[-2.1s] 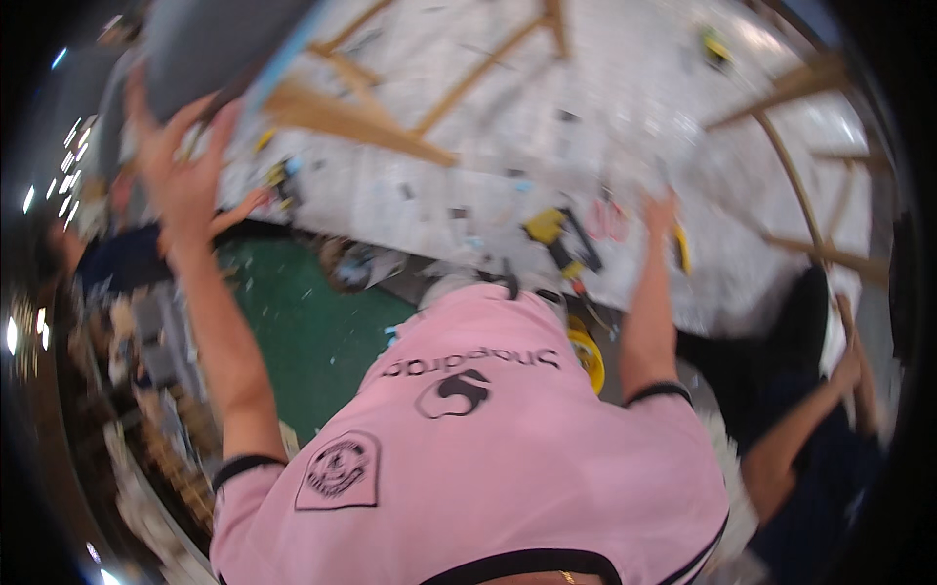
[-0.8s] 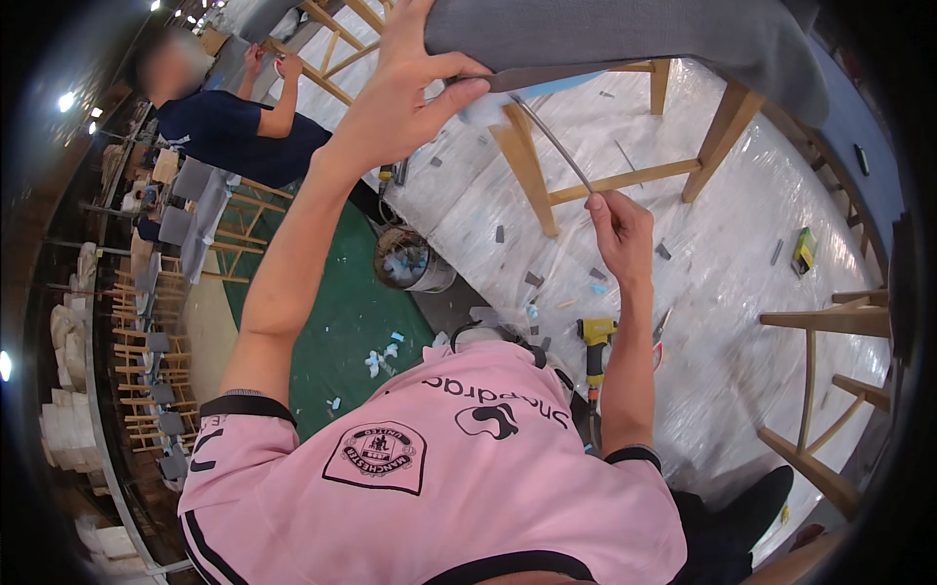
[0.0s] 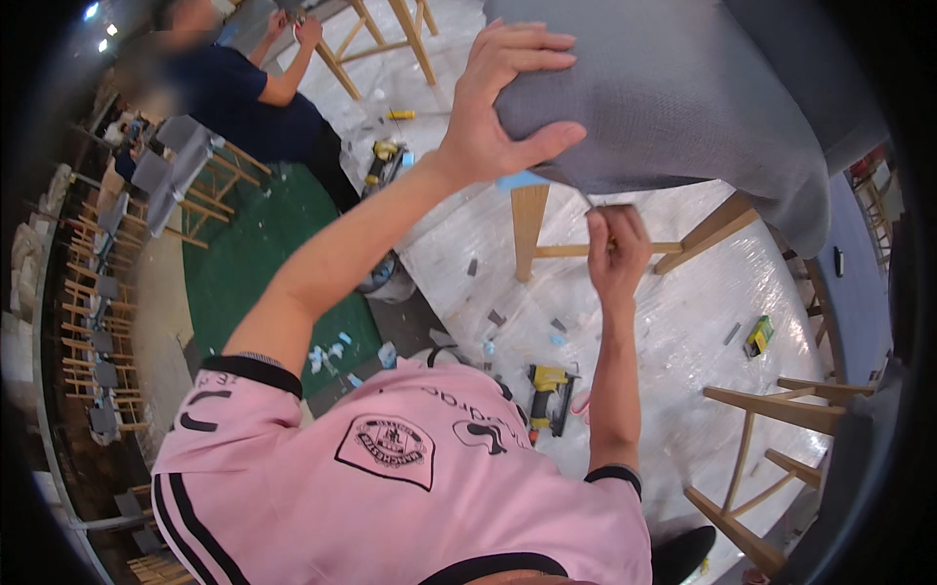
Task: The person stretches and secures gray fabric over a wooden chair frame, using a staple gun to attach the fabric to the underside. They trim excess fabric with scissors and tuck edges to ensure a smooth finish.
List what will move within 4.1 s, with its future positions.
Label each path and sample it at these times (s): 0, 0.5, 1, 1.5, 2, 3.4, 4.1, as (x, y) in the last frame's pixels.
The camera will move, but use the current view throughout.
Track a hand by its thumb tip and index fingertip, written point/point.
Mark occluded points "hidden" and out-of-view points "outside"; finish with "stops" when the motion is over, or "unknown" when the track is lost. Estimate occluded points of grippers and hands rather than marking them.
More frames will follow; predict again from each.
long screwdriver with yellow and black handle: (591, 206) (626, 210) (609, 219) (562, 204) (537, 204) (612, 209) (597, 230)
gray fabric seat cover: (651, 99) (628, 92) (628, 101) (637, 104) (644, 109) (621, 85) (637, 111)
left hand: (573, 140)/(566, 76) (580, 124)/(573, 63) (589, 135)/(580, 68) (590, 133)/(583, 71) (587, 131)/(578, 71) (590, 117)/(577, 59) (587, 152)/(578, 87)
right hand: (591, 213)/(594, 212) (629, 209)/(636, 211) (611, 230)/(614, 232) (563, 223)/(556, 232) (538, 218)/(522, 228) (619, 215)/(622, 217) (595, 235)/(599, 240)

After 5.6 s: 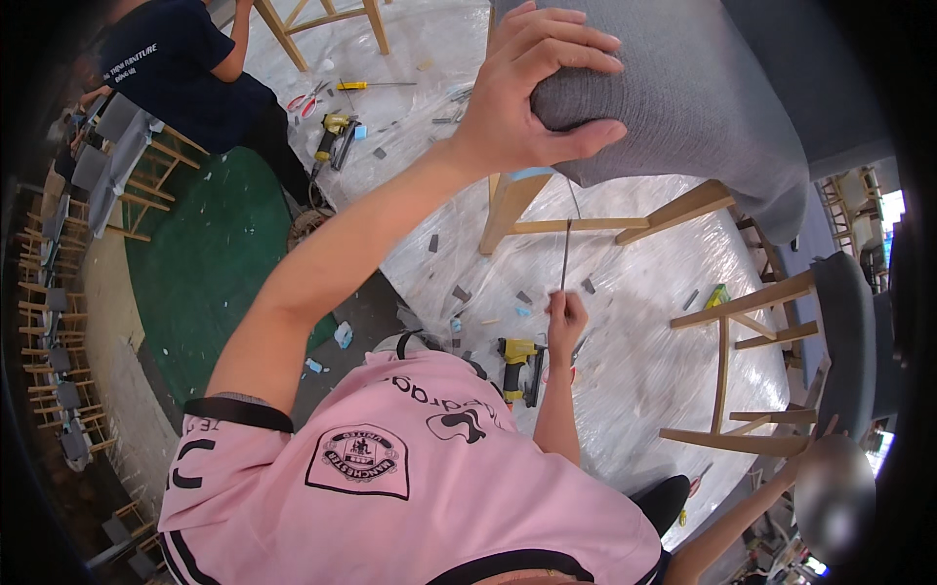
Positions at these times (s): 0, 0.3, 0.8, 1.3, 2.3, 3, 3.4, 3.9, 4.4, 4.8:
long screwdriver with yellow and black handle: (564, 282) (586, 331) (610, 317) (610, 317) (610, 317) (610, 317) (610, 317) (610, 317) (595, 327) (604, 333)
gray fabric seat cover: (674, 99) (644, 83) (622, 70) (607, 88) (624, 122) (633, 130) (608, 112) (633, 108) (680, 114) (668, 123)
left hand: (611, 130)/(613, 61) (589, 170)/(518, 68) (523, 134)/(526, 149) (516, 147)/(510, 175) (560, 123)/(608, 89) (575, 136)/(714, 93) (694, 79)/(757, 74) (569, 120)/(612, 94) (572, 130)/(622, 78) (586, 138)/(630, 99)
right hand: (558, 291)/(551, 300) (582, 338)/(588, 338) (602, 186)/(558, 194) (566, 190)/(520, 222) (546, 176)/(504, 214) (549, 176)/(506, 217) (543, 173)/(498, 211) (587, 244)/(593, 236) (601, 336)/(606, 335) (582, 324)/(586, 322)

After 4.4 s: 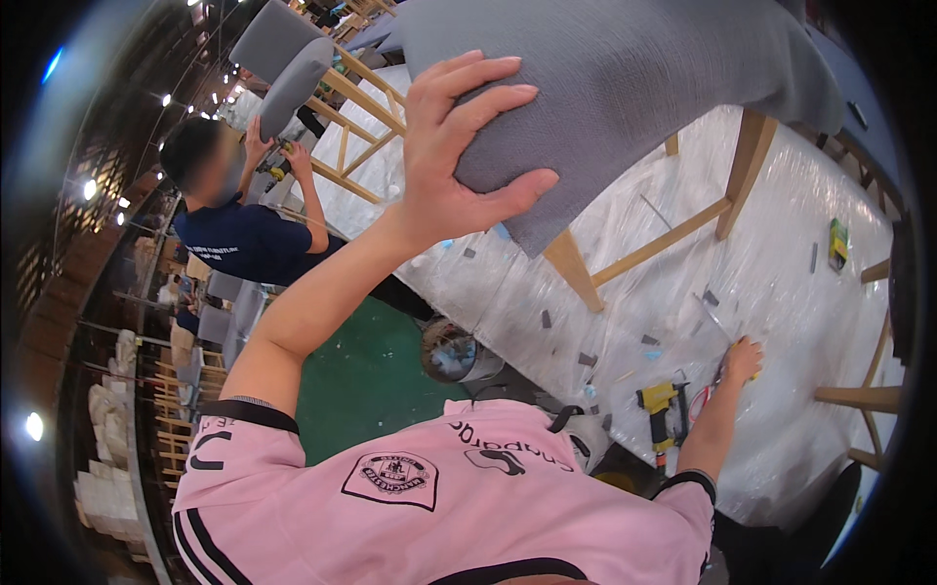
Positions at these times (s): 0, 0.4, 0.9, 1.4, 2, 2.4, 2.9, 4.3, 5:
long screwdriver with yellow and black handle: (731, 339) (732, 345) (587, 283) (613, 284) (618, 241) (615, 233) (614, 232) (606, 218) (602, 207)
gray fabric seat cover: (615, 80) (601, 102) (599, 143) (549, 163) (581, 135) (592, 131) (569, 158) (579, 141) (593, 137)
left hand: (540, 175)/(525, 97) (551, 175)/(548, 111) (556, 163)/(554, 107) (543, 201)/(533, 178) (540, 222)/(543, 196) (544, 162)/(523, 107) (528, 164)/(491, 92) (537, 173)/(526, 127) (541, 163)/(535, 110)
right hand: (741, 345)/(746, 342) (710, 345)/(714, 340) (570, 222)/(564, 222) (625, 199)/(595, 205) (614, 242)/(618, 241) (614, 235)/(620, 231) (610, 234)/(615, 227) (600, 219)/(608, 214) (597, 206)/(610, 200)

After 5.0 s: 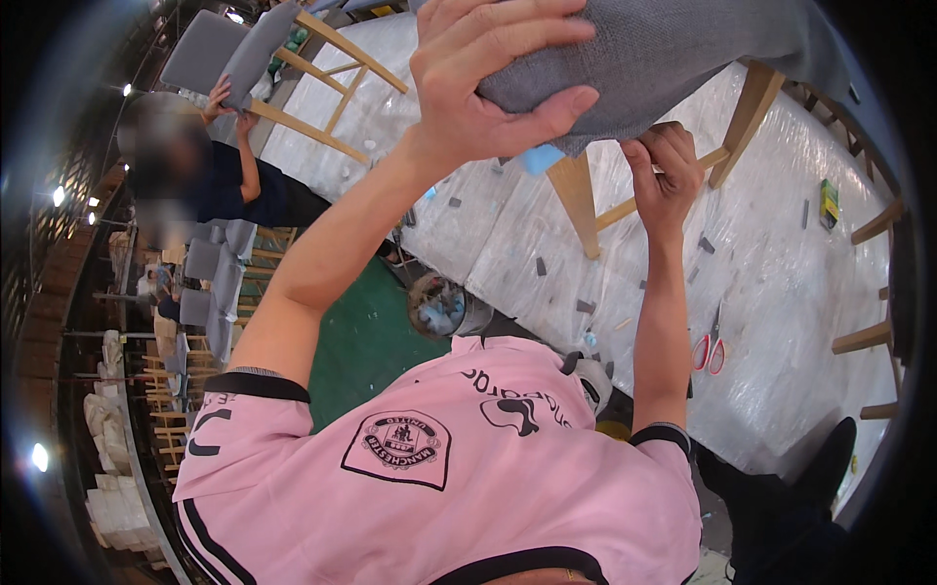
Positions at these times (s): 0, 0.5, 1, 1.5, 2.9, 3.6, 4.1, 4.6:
long screwdriver with yellow and black handle: (625, 139) (621, 141) (648, 138) (641, 139) (594, 292) stops
gray fabric seat cover: (637, 58) (637, 67) (626, 77) (637, 62) (562, 30) (587, 29) (596, 51) (602, 65)
left hand: (573, 84)/(575, 23) (581, 82)/(573, 7) (590, 81)/outside (588, 85)/outside (426, 70)/(502, 76) (520, 130)/(547, 166) (537, 158)/(548, 189) (555, 87)/(550, 4)
right hand: (614, 140)/(627, 135) (608, 143)/(620, 141) (635, 139)/(648, 137) (625, 134)/(638, 134) (624, 97)/(588, 166) (589, 135)/(568, 198) (584, 167)/(576, 221) (573, 153)/(565, 208)

